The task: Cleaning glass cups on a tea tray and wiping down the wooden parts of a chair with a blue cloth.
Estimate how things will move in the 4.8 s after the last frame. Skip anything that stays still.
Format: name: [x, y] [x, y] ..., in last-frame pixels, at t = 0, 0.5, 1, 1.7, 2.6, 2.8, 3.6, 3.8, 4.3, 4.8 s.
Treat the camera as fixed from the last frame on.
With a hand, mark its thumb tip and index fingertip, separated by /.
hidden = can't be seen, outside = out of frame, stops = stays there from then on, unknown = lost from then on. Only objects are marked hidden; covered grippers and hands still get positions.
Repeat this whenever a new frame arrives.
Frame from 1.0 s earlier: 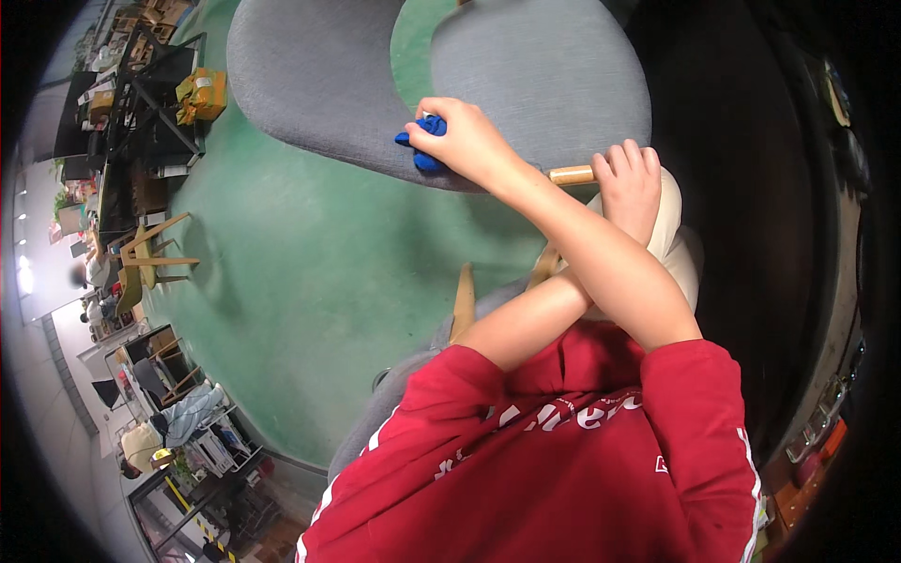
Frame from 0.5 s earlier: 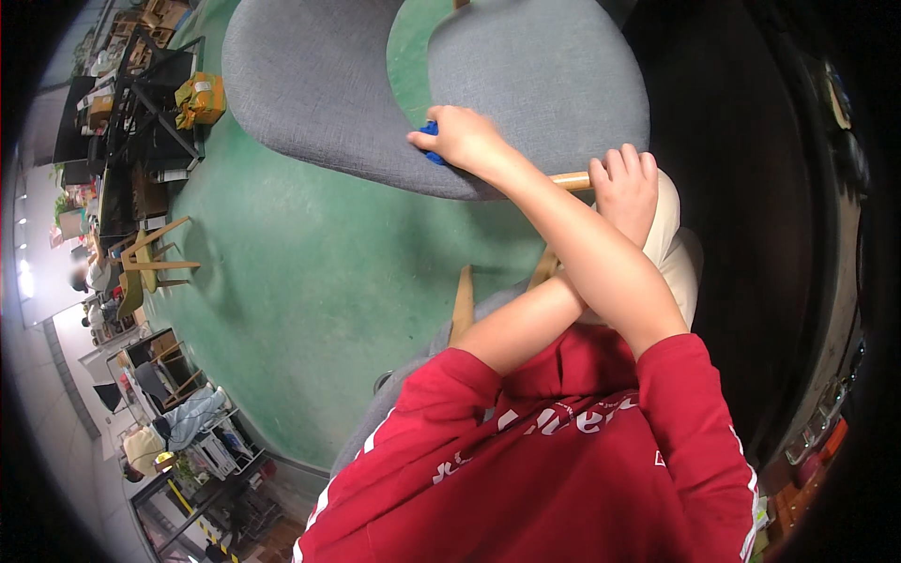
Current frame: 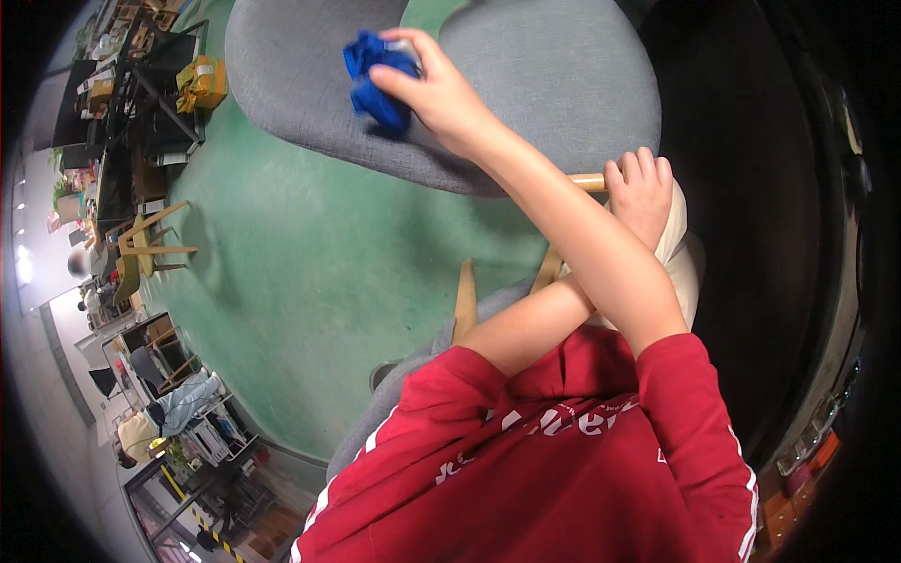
blue cloth: [380, 80] [428, 124] [361, 97] [378, 106] [355, 114] [373, 110] [411, 119] [383, 109] [425, 127] [463, 146]
right hand: [369, 81]/[376, 41] [416, 133]/[411, 113] [362, 120]/[354, 78] [384, 123]/[382, 101] [376, 124]/[358, 106] [376, 127]/[366, 98] [416, 139]/[416, 120] [383, 123]/[378, 103] [434, 137]/[437, 129] [458, 138]/[476, 140]

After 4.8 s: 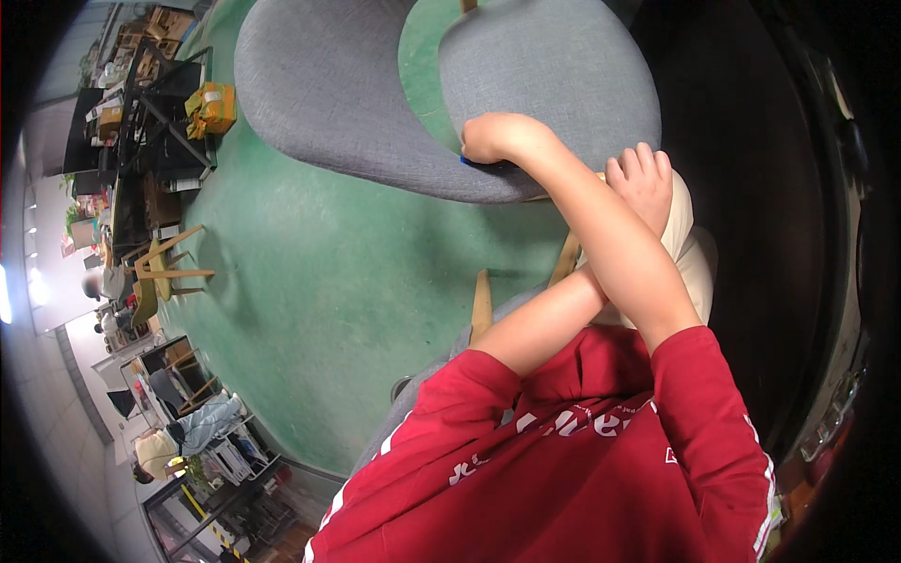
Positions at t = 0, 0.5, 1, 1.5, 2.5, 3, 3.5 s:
blue cloth: [466, 158] [386, 141] [417, 141] [434, 147] [444, 122] [361, 77] [430, 69]
left hand: [647, 174]/[648, 174] [650, 183]/[643, 172] [465, 198]/[463, 171] [396, 167]/[334, 167] [415, 158]/[359, 155] [415, 158]/[359, 153] [408, 160]/[356, 155]
right hand: [460, 150]/[478, 151] [385, 160]/[387, 144] [400, 143]/[403, 134] [428, 147]/[417, 144] [442, 132]/[427, 117] [350, 62]/[346, 54] [429, 50]/[415, 58]

